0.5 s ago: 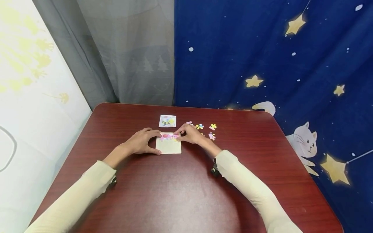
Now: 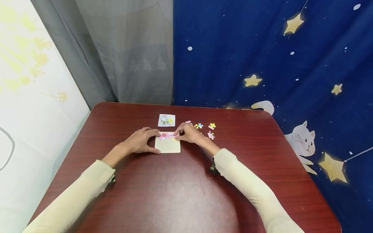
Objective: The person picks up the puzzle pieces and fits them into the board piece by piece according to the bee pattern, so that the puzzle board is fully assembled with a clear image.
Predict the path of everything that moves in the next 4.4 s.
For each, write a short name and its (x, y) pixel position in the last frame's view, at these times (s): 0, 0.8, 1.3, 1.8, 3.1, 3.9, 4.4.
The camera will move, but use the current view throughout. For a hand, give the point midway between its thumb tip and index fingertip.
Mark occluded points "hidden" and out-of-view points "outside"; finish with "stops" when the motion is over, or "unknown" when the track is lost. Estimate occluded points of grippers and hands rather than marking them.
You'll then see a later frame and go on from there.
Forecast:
right hand: (171, 137) (171, 138) (171, 137) (179, 128) (184, 124) (181, 125) (180, 126)

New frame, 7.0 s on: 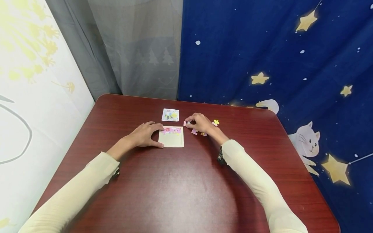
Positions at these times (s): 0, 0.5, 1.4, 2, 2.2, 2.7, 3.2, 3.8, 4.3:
pink puzzle piece with bee tail: (186, 124) (184, 124) (176, 129) (169, 132) (166, 134) (164, 136) stops
right hand: (182, 124) (179, 125) (172, 130) (165, 134) (163, 135) (160, 137) stops

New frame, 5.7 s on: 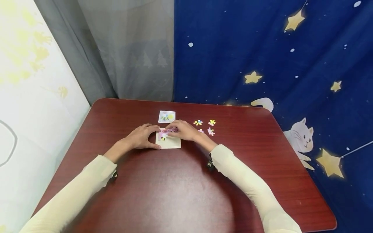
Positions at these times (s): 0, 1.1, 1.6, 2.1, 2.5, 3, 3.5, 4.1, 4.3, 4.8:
blue, yellow and black puzzle piece: (198, 122) (197, 122) (198, 121) (196, 122) (195, 123) (194, 122) (194, 123) (190, 122) (188, 123) (182, 125)
right hand: (163, 132) (191, 120) (193, 122) (191, 123) (190, 124) (190, 123) (189, 123) (187, 122) (185, 123) (179, 125)

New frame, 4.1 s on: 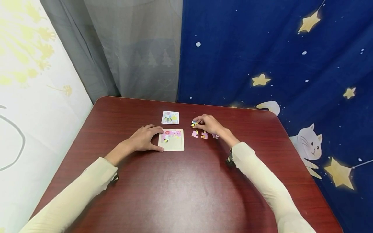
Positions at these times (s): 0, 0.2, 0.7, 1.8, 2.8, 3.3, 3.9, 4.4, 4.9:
blue, yellow and black puzzle piece: (195, 124) (193, 126) (187, 127) (174, 137) (171, 140) stops
right hand: (191, 124) (189, 124) (183, 127) (171, 136) (167, 139) (167, 140) (167, 141) (173, 136) (187, 129)

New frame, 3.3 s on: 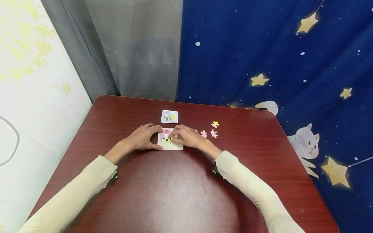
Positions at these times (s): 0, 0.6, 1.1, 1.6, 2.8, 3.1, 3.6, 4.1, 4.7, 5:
mostly yellow puzzle piece: (215, 124) (215, 124) (215, 124) (215, 124) (215, 124) (215, 124) (215, 124) (211, 123) (203, 123) (199, 123)
right hand: (167, 139) (167, 140) (173, 135) (186, 129) (212, 122) (212, 123) (211, 123) (207, 123) (199, 123) (195, 124)

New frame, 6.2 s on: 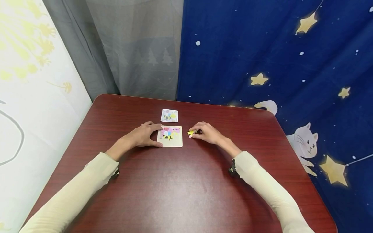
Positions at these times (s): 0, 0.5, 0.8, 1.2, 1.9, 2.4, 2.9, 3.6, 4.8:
mostly yellow puzzle piece: (191, 133) (191, 133) (191, 132) (190, 133) (184, 133) (178, 135) (176, 136) stops
right hand: (187, 134) (187, 134) (187, 134) (187, 134) (181, 135) (176, 135) (174, 136) stops

